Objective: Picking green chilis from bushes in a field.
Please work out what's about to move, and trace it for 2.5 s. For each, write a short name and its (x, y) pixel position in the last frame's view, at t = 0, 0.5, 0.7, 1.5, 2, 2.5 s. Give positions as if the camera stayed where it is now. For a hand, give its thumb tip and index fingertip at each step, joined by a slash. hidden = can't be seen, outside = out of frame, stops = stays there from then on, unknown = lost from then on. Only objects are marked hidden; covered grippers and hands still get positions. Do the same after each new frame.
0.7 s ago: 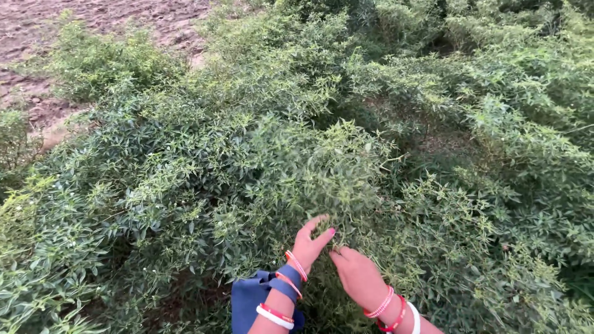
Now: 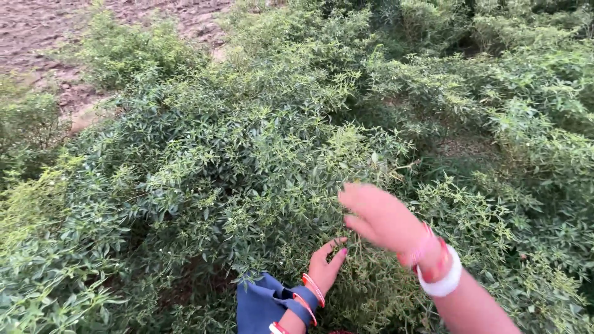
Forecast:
leafy green chili branch: (357, 176) (354, 200) (363, 191) (371, 185) (382, 199) (403, 210)
left hand: (345, 251)/(345, 240) (342, 244)/(337, 233) (306, 200)/(295, 192) (332, 225)/(329, 223) (290, 170)/(260, 162) (316, 167)/(295, 149)
right hand: (348, 220)/(342, 194) (338, 195)/(331, 183) (354, 207)/(343, 201) (371, 217)/(355, 205) (376, 232)/(361, 220) (395, 246)/(377, 234)

